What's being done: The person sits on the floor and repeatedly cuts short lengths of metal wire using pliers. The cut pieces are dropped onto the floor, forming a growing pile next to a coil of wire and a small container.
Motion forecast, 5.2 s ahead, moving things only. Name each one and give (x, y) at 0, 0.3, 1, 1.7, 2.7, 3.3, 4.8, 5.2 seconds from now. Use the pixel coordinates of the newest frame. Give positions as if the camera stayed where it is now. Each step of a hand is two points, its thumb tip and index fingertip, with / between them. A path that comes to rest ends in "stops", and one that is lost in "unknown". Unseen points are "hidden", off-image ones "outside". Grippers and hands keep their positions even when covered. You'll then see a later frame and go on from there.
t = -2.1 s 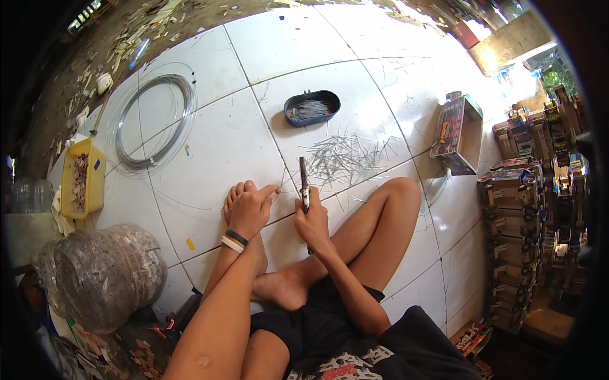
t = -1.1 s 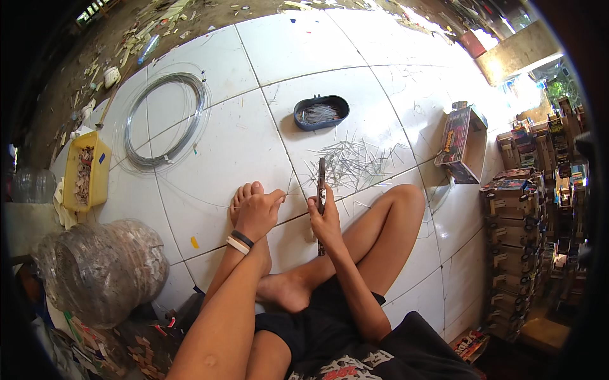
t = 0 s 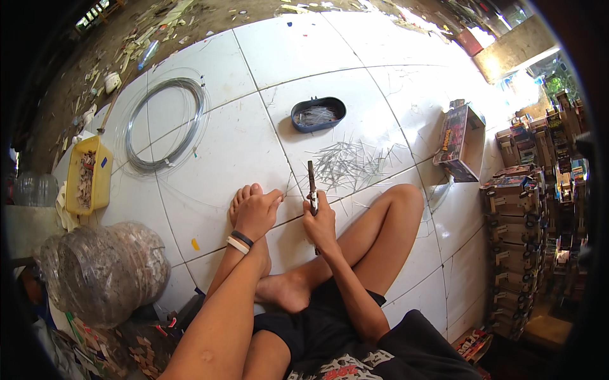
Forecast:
metal cutting pliers: (313, 197) (325, 193) (329, 193) (322, 194) (316, 196) (306, 203) (326, 197) (322, 193)
right hand: (306, 202)/(312, 200) (314, 199)/(324, 183) (318, 198)/(329, 184) (312, 202)/(315, 193) (305, 203)/(313, 188) (296, 209)/(303, 201) (314, 203)/(323, 191) (311, 200)/(318, 186)

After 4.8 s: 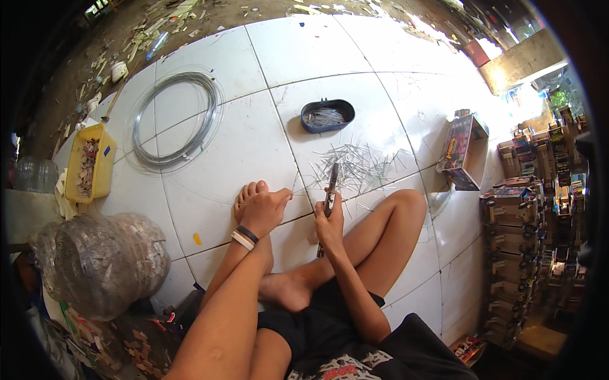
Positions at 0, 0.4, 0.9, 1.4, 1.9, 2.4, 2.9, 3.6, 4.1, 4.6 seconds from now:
metal cutting pliers: (330, 198) (327, 194) (323, 195) (329, 190) (310, 199) (308, 201) (305, 203) (315, 198) (333, 190) (335, 183)
coil of metal wire: (175, 120) (176, 120) (177, 120) (176, 120) (178, 120) (177, 119) (176, 120) (177, 120) (184, 128) (187, 131)
right hand: (319, 203)/(327, 192) (315, 200)/(323, 186) (314, 199)/(314, 198) (320, 194)/(326, 193) (300, 206)/(307, 191) (298, 208)/(302, 202) (295, 210)/(301, 209) (303, 207)/(310, 190) (320, 193)/(332, 183) (323, 187)/(330, 175)

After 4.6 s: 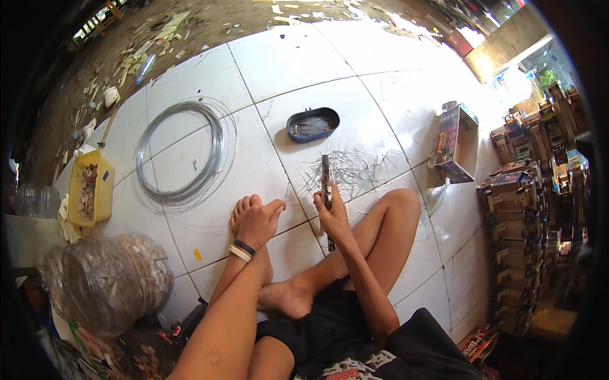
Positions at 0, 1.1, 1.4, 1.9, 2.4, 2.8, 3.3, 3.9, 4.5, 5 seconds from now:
metal cutting pliers: (326, 190) (315, 197) (318, 198) (311, 186) (325, 181) (324, 207) (338, 197) (326, 191) (310, 201) (309, 204)
coil of metal wire: (179, 152) (179, 152) (178, 151) (177, 151) (191, 147) (200, 141) (182, 155) stops
left hand: (281, 211)/(283, 207) (278, 210)/(280, 205) (278, 209)/(281, 205) (274, 203)/(275, 202) (270, 199)/(271, 200) (266, 193)/(268, 196) (271, 196)/(275, 197) (286, 197)/(288, 197) stops
right hand: (315, 195)/(321, 183) (301, 209)/(310, 202) (303, 206)/(312, 207) (308, 201)/(317, 196) (317, 188)/(317, 191) (314, 214)/(312, 199) (325, 199)/(325, 189) (314, 201)/(325, 185) (302, 213)/(310, 195) (300, 216)/(306, 199)

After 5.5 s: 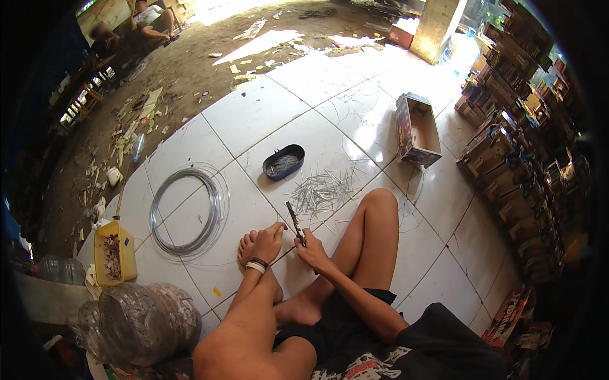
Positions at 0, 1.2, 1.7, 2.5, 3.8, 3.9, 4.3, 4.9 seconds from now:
metal cutting pliers: (299, 231) (320, 209) (312, 219) (309, 220) (297, 232) (297, 233) (298, 232) (293, 235)
right hand: (295, 240)/(301, 237) (314, 218)/(320, 208) (304, 230)/(310, 215) (305, 231)/(311, 228) (293, 244)/(297, 235) (293, 245)/(297, 238) (297, 242)/(303, 237) (291, 246)/(295, 234)

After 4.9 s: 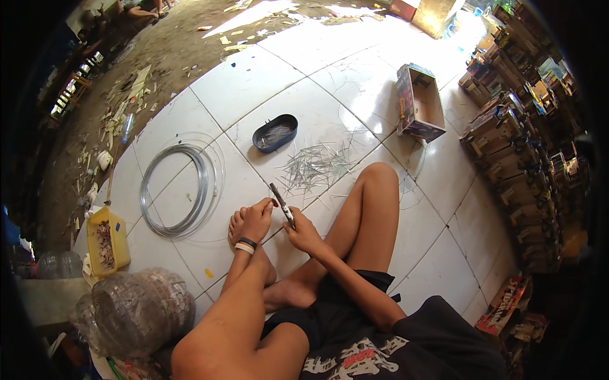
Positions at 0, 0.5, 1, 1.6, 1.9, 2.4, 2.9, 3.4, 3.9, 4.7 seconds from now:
metal cutting pliers: (286, 211) (309, 186) (305, 196) (305, 199) (303, 196) (298, 199) (289, 209) (288, 210) (296, 201) (301, 197)
right hand: (284, 223)/(288, 210) (303, 199)/(308, 185) (300, 208)/(303, 198) (300, 209)/(305, 203) (302, 206)/(308, 202) (293, 212)/(299, 197) (285, 223)/(290, 212) (284, 223)/(290, 216) (294, 212)/(301, 204) (295, 207)/(300, 193)

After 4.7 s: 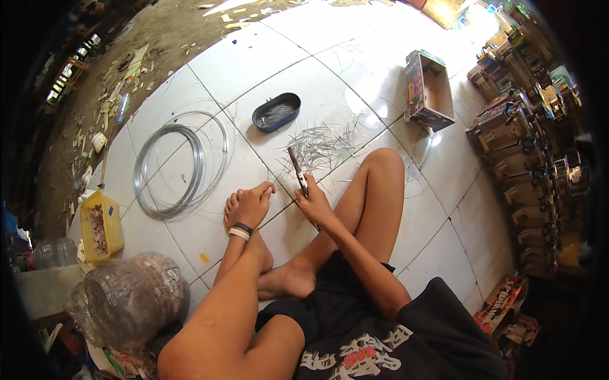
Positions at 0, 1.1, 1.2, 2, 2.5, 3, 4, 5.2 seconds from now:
right hand: (295, 190)/(300, 176) (303, 187)/(310, 176) (300, 191)/(306, 174) (293, 195)/(298, 177) (295, 199)/(301, 192) (296, 195)/(302, 177) (296, 198)/(300, 191) (291, 197)/(297, 181)

